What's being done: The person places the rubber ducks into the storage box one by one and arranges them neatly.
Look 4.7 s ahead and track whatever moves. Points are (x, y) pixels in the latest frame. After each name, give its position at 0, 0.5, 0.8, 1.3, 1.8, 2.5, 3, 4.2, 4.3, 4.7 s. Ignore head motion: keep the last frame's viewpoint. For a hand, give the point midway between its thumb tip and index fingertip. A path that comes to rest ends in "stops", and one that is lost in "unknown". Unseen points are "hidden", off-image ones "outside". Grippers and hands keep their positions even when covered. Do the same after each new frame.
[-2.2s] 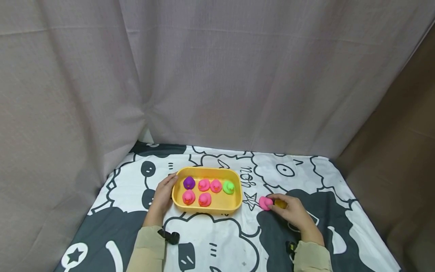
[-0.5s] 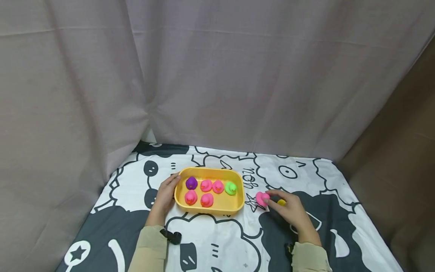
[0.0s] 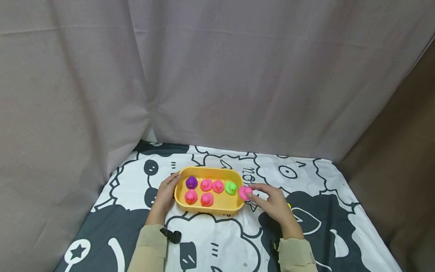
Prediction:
pink rubber duck: (245, 193) (225, 196) (221, 198) stops
right hand: (254, 190) (234, 193) (229, 194) stops

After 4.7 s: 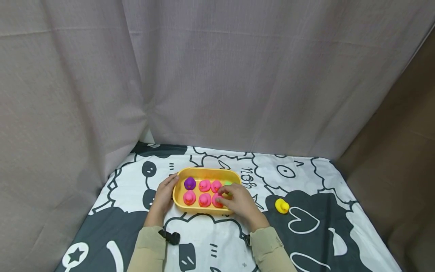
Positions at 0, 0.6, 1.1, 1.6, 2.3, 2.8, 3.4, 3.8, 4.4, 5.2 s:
yellow rubber duck: (282, 206) (282, 206) (282, 206) (282, 206) (282, 206) (281, 206) (282, 206) (282, 206) (277, 203) (244, 191)
right hand: (224, 196) (225, 193) (228, 192) (246, 190) (288, 196) (288, 202) (288, 203) (288, 202) (284, 199) (251, 187)

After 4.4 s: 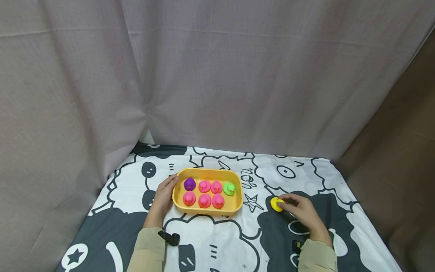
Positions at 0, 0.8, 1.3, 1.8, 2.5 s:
yellow rubber duck: (277, 204) (244, 192) (230, 194) (231, 198) (231, 199)
right hand: (284, 199) (251, 188) (237, 193) stops

